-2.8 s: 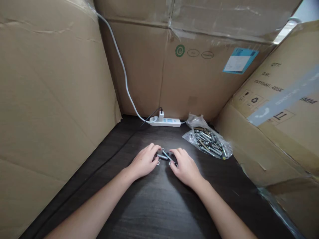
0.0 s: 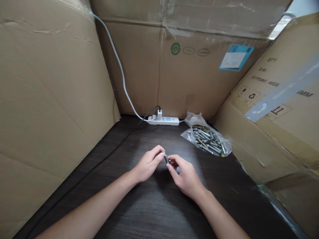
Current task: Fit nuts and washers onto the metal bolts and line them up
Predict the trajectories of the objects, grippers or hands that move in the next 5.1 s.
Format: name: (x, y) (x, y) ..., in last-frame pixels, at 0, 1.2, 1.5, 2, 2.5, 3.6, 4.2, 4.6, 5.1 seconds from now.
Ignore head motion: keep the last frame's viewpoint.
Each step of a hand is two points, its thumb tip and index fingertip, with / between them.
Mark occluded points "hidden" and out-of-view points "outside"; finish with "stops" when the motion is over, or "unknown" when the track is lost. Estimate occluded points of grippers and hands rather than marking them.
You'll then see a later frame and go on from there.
silver threaded bolt: (164, 155) (173, 157) (168, 150) (172, 157) (171, 161) hidden (158, 147) (166, 156) (169, 160)
silver metal bolt sleeve: (166, 159) (190, 151) (182, 150) (185, 153) (177, 156) hidden (157, 150) (164, 158) (166, 161)
flat silver washer: (178, 163) (178, 163) (178, 163) (178, 163) hidden hidden (177, 162) (175, 153) (172, 157)
left hand: (165, 154)/(165, 159) (167, 161)/(163, 168) (162, 154)/(158, 163) (167, 161)/(162, 168) (171, 167)/(169, 172) unknown
right hand: (169, 165)/(166, 161) (191, 152)/(188, 152) (182, 155)/(181, 151) (187, 155)/(184, 150) (175, 159)/(177, 147) (177, 161)/(173, 158) (179, 163)/(177, 162) (178, 157)/(173, 155) (175, 163)/(169, 152)

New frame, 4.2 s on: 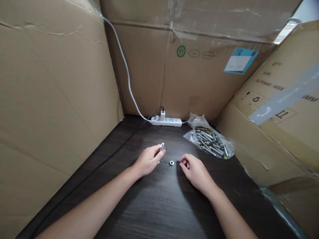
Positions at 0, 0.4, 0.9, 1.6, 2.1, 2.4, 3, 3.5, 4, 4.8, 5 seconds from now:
silver threaded bolt: (162, 147) (170, 156) (172, 160) (169, 154) (154, 141) (154, 143) (158, 146) stops
silver metal bolt sleeve: (161, 150) (167, 158) (169, 162) hidden hidden hidden hidden hidden hidden hidden hidden
flat silver washer: (180, 162) (178, 154) (176, 157) (171, 153) hidden hidden hidden hidden hidden (157, 146) (159, 148)
small split lock washer: (164, 148) (164, 148) (164, 148) (164, 148) (164, 148) (164, 148) (162, 143) (158, 144) hidden hidden hidden
left hand: (165, 150)/(161, 157) (171, 161)/(166, 167) (172, 165)/(168, 170) (172, 158)/(171, 163) (157, 141)/(158, 148) (156, 144)/(157, 149) (160, 148)/(159, 154) (158, 144)/(160, 148) (157, 142)/(157, 149) (156, 145)/(158, 151) (156, 145)/(158, 150)
right hand: (182, 164)/(180, 163) (182, 158)/(177, 155) (179, 163)/(173, 153) (176, 167)/(169, 155) (174, 162)/(168, 158) (168, 152)/(166, 149) (165, 145)/(161, 145) (163, 148)/(155, 143) (165, 161)/(161, 159) (161, 163)/(158, 160) (165, 162)/(161, 158)

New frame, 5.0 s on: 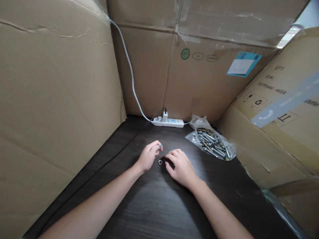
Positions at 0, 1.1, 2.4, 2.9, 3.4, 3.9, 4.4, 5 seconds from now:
silver threaded bolt: (159, 147) (171, 159) (171, 162) (171, 160) (172, 162) (174, 167) (173, 165) (172, 163)
silver metal bolt sleeve: hidden (169, 160) (169, 162) (169, 161) (169, 163) (172, 167) (171, 165) (169, 163)
flat silver washer: (162, 149) (173, 159) (173, 162) (173, 160) (174, 162) hidden hidden (174, 162)
silver hex nut: hidden (177, 159) (177, 162) (176, 160) (176, 162) (180, 167) (177, 165) (176, 162)
left hand: (159, 146)/(161, 151) (172, 165)/(173, 163) (174, 166)/(174, 163) (173, 165)/(174, 162) (174, 167)/(174, 164) (175, 172)/(176, 168) (173, 169)/(174, 167) (172, 167)/(173, 164)
right hand: (168, 162)/(164, 159) (179, 163)/(175, 157) (180, 159)/(179, 168) (179, 160)/(178, 167) (178, 163)/(180, 171) (179, 162)/(181, 171) (178, 163)/(179, 168) (178, 162)/(178, 169)

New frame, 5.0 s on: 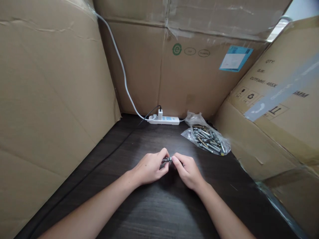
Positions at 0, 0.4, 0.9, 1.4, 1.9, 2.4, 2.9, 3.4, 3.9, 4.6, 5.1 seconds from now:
silver threaded bolt: (166, 160) (167, 160) (166, 160) (166, 161) (166, 161) (169, 162) (169, 160) (170, 162) (156, 142) (164, 149) (213, 135)
silver metal bolt sleeve: (164, 161) (164, 160) (164, 160) (164, 161) (164, 162) hidden hidden hidden hidden (164, 152) (215, 136)
flat silver washer: (168, 159) (169, 159) hidden hidden hidden hidden (171, 161) (164, 151) (157, 142) (164, 147) hidden
small split lock washer: hidden (170, 159) hidden hidden hidden hidden hidden hidden (158, 142) (164, 146) hidden
silver hex nut: (171, 159) (171, 159) (170, 159) (171, 160) (170, 162) (171, 162) (173, 161) (173, 163) (159, 142) (164, 144) (210, 134)
left hand: (167, 164)/(168, 161) (167, 164)/(168, 161) (168, 164)/(169, 160) (169, 166)/(169, 162) (167, 166)/(170, 161) (168, 163)/(167, 167) (169, 164)/(169, 167) (169, 165)/(168, 168) (157, 146)/(156, 151) (163, 150)/(168, 151) (157, 158)/(161, 156)
right hand: (173, 159)/(173, 166) (174, 157)/(174, 167) (173, 159)/(172, 163) (171, 161)/(171, 164) (171, 160)/(174, 169) (170, 164)/(172, 167) (173, 162)/(175, 167) (174, 159)/(178, 169) (173, 158)/(176, 170) (163, 158)/(160, 156) (211, 134)/(211, 137)

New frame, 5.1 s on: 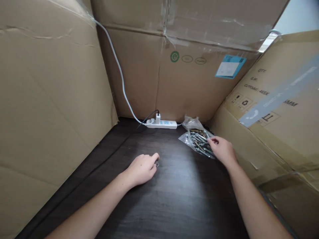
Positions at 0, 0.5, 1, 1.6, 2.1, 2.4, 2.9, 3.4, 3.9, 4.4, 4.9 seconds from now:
assembled silver anchor bolt: hidden hidden hidden hidden hidden hidden (202, 132) (166, 162) (166, 161) (168, 164) (169, 165)
assembled silver anchor bolt: hidden hidden hidden hidden hidden hidden (202, 128) (165, 154) (178, 159) (175, 161) (175, 161)
left hand: (155, 164)/(158, 161) (158, 163)/(162, 163) (159, 165)/(163, 167) (158, 165)/(160, 166) (157, 165)/(160, 166) (157, 165)/(159, 166) (158, 164)/(162, 163) (165, 166)/(167, 163) (164, 162)/(159, 165) (166, 167)/(163, 166) (167, 169)/(166, 166)
right hand: (208, 140)/(208, 142) (210, 139)/(210, 140) (209, 139)/(207, 137) (199, 140)/(202, 138) (196, 137)/(201, 140) (198, 137)/(202, 140) (201, 131)/(203, 138) (167, 156)/(169, 164) (179, 161)/(182, 168) (179, 164)/(176, 162) (179, 163)/(176, 162)

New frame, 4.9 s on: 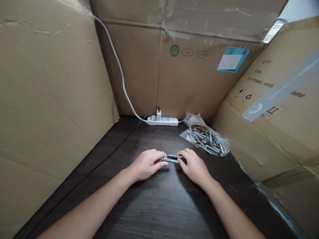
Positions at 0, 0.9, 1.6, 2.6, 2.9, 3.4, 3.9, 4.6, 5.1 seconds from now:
assembled silver anchor bolt: (169, 160) (172, 165) (173, 162) (174, 166) (174, 165) (174, 165) stops
assembled silver anchor bolt: (176, 157) (183, 159) (181, 161) stops
left hand: (167, 164)/(167, 162) (169, 167)/(169, 164) (166, 162)/(170, 161) (165, 159)/(165, 165) (162, 162)/(168, 163) (163, 164)/(170, 163) (161, 162)/(169, 161) (161, 161)/(167, 155) (164, 165)/(169, 158)
right hand: (180, 159)/(177, 158) (176, 157)/(180, 165) (173, 161)/(173, 167) (169, 166)/(170, 167) (170, 165)/(170, 166) (170, 165)/(171, 166) stops

